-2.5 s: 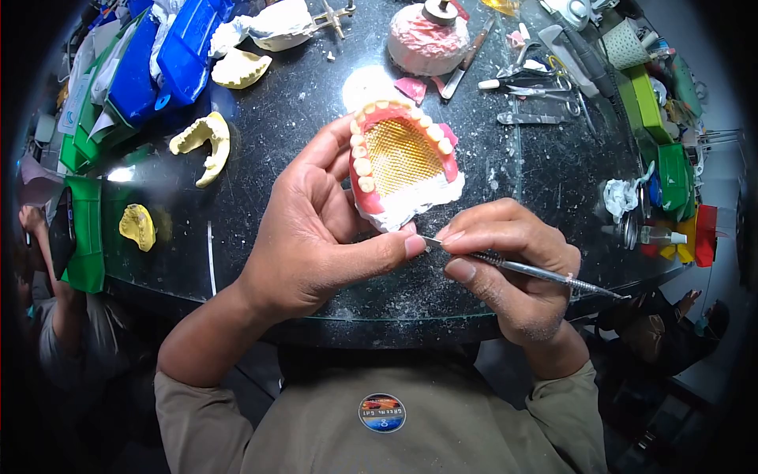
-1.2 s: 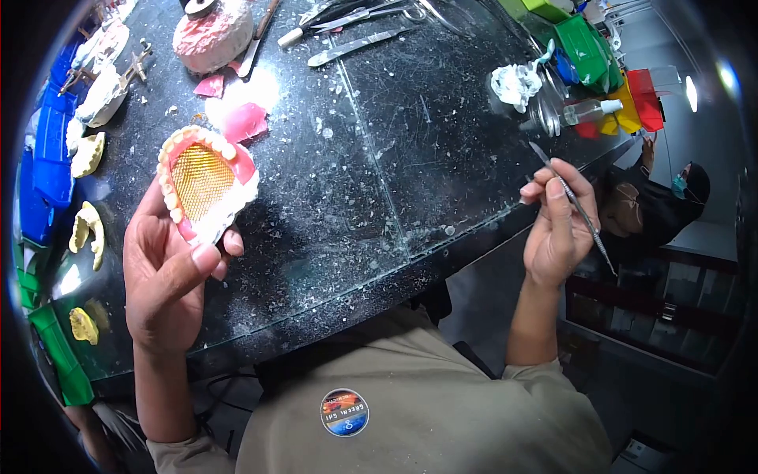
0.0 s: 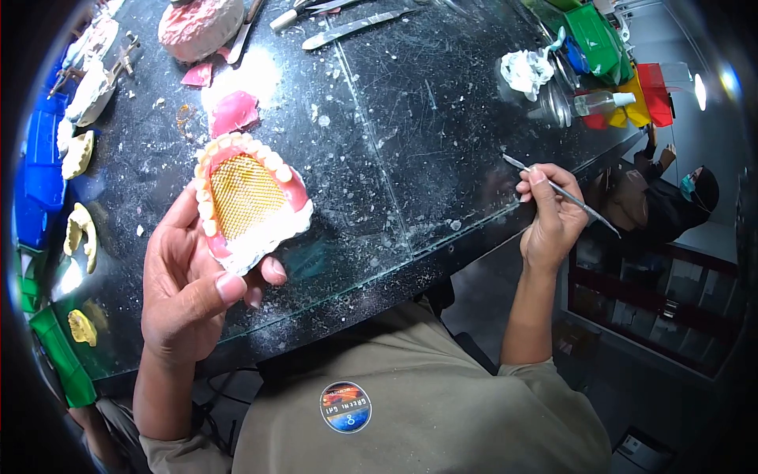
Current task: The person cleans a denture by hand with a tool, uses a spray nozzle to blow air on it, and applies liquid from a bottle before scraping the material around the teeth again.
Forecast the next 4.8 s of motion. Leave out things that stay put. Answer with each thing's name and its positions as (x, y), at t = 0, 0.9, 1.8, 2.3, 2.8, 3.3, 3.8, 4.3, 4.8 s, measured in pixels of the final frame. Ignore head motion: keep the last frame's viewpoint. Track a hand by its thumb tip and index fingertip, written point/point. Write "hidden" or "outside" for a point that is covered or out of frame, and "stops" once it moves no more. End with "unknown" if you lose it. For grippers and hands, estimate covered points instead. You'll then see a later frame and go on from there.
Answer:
denture with gold mesh on white plaster cast: (249, 201) (209, 194) (214, 193) (214, 194) (216, 188) (212, 182) (206, 182) (210, 180) (213, 185)
metal wax carving knife: (563, 192) (270, 166) (303, 189) (302, 184) (351, 91) (523, 190) (481, 203) (511, 202) (564, 201)
left hand: (242, 285)/(238, 170) (203, 289)/(206, 157) (213, 280)/(207, 155) (213, 283)/(207, 156) (212, 277)/(212, 158) (199, 271)/(211, 152) (192, 269)/(204, 153) (199, 263)/(205, 156) (205, 264)/(200, 160)
right hand: (537, 174)/(538, 167) (226, 185)/(234, 161) (240, 199)/(236, 183) (243, 199)/(234, 178) (342, 74)/(320, 57) (504, 173)/(505, 157) (452, 185)/(455, 171) (483, 182)/(495, 165) (540, 181)/(539, 174)

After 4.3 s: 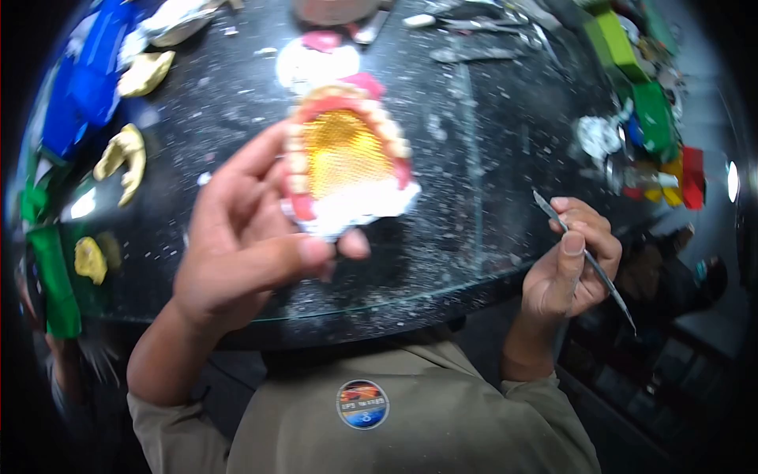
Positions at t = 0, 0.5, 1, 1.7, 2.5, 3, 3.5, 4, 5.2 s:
metal wax carving knife: (587, 257) (606, 263) (607, 258) (597, 234) (499, 205) (497, 204) (494, 204) stops
left hand: (340, 247)/(323, 127) (341, 249)/(315, 129) (336, 248)/(317, 132) (335, 257)/(325, 123) (325, 254)/(327, 124) stops
right hand: (572, 236)/(582, 225) (592, 240)/(592, 235) (593, 232)/(594, 227) (581, 224)/(557, 197) (408, 187)/(407, 170) (401, 191)/(403, 169) unknown

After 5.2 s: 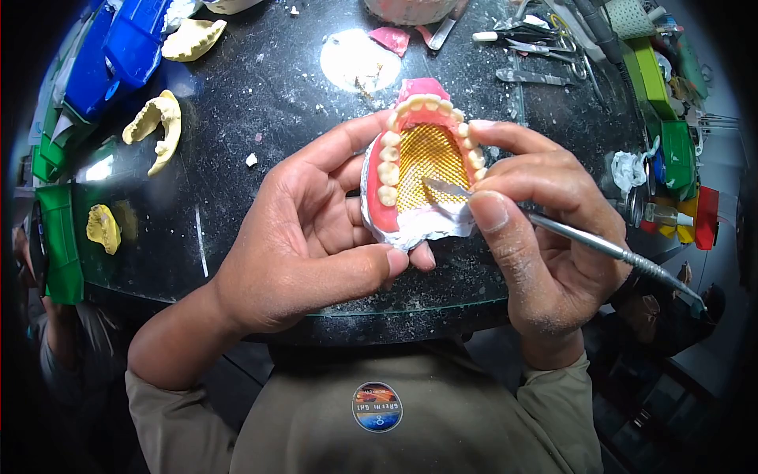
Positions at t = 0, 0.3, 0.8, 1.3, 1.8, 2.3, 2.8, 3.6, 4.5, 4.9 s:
metal wax carving knife: (568, 231) (569, 231) (569, 230) (598, 212) (595, 213) (596, 215) (596, 219) hidden (596, 219) (642, 223)
right hand: (486, 204)/(491, 184) (490, 207)/(491, 187) (489, 205)/(494, 185) (568, 199)/(561, 172) (565, 201)/(560, 172) (566, 204)/(561, 174) (569, 208)/(564, 176) unknown

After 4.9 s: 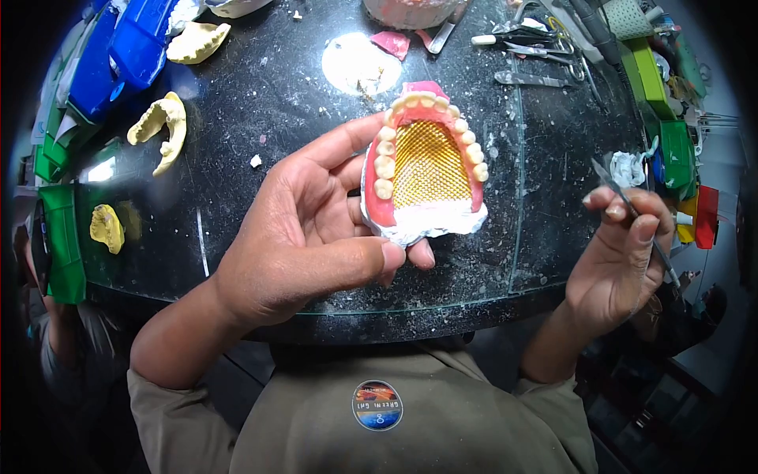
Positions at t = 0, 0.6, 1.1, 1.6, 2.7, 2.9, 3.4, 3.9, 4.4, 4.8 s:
metal wax carving knife: (638, 220) (618, 271) (608, 268) hidden (621, 285) (620, 283) (621, 282) (661, 204) (605, 207) (593, 227)
left hand: (403, 256)/(409, 127) (397, 258)/(408, 136) (386, 254)/(406, 135) (416, 259)/(411, 134) (426, 242)/(389, 132) (419, 242)/(387, 134) (422, 246)/(412, 137) (433, 262)/(411, 117) (424, 248)/(392, 97) (421, 248)/(384, 94)
right hand: (655, 233)/(645, 194) (611, 259)/(613, 242) (595, 255)/(600, 239) unknown

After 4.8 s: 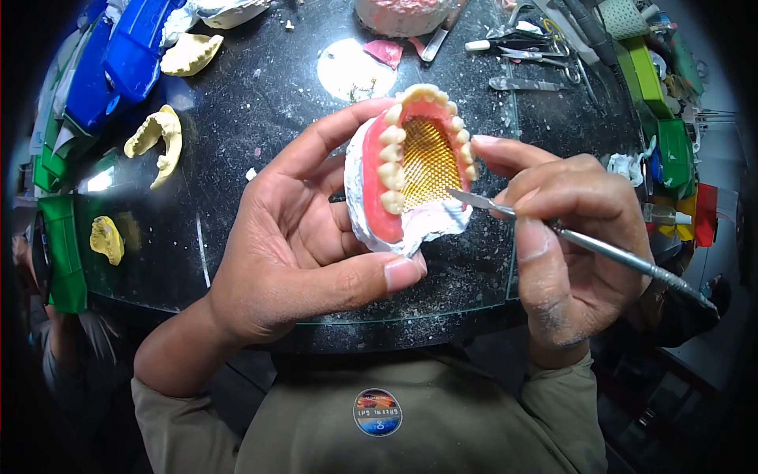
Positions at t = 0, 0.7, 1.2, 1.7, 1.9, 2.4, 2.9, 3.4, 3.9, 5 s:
metal wax carving knife: (586, 242) (576, 247) (594, 229) (585, 227) (585, 228) (585, 229) (606, 217) (625, 284) stops
left hand: (413, 266)/(376, 107) (415, 267)/(378, 104) (426, 267)/(373, 96) (429, 271)/(378, 99) (430, 272)/(378, 97) (429, 271)/(375, 96) (423, 272)/(375, 96) (443, 262)/(367, 102) (409, 256)/(356, 106) (417, 256)/(349, 109)
right hand: (535, 220)/(533, 203) (520, 221)/(512, 207) (550, 214)/(542, 192) (534, 206)/(524, 194) (530, 207)/(520, 195) (529, 206)/(518, 195) (584, 205)/(569, 178) (616, 268)/(618, 256) (604, 272)/(607, 263) (610, 266)/(612, 260)

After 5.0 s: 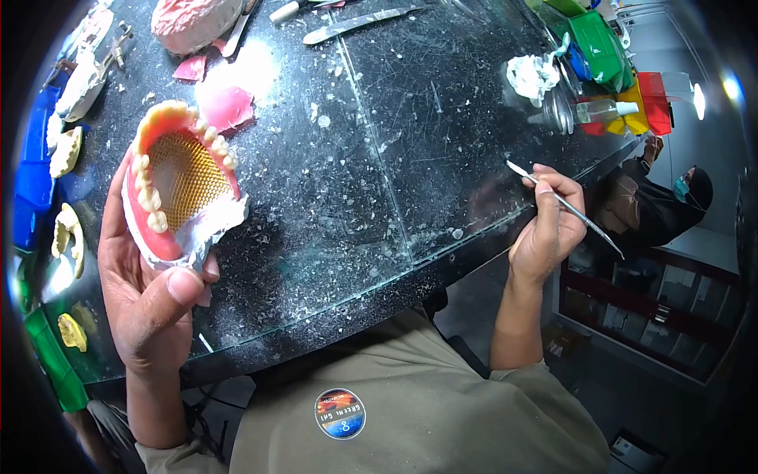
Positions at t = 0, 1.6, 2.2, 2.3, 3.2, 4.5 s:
denture with gold mesh on white plaster cast: (184, 186) (170, 197) (171, 197) (171, 198) (167, 193) (164, 188)
metal wax carving knife: (567, 205) (335, 180) hidden hidden (364, 162) hidden
left hand: (196, 271)/(154, 148) (188, 290)/(160, 134) (192, 292)/(157, 133) (192, 292)/(157, 133) (187, 288)/(155, 134) (176, 278)/(156, 131)
right hand: (544, 183)/(545, 175) (264, 177)/(260, 177) unknown

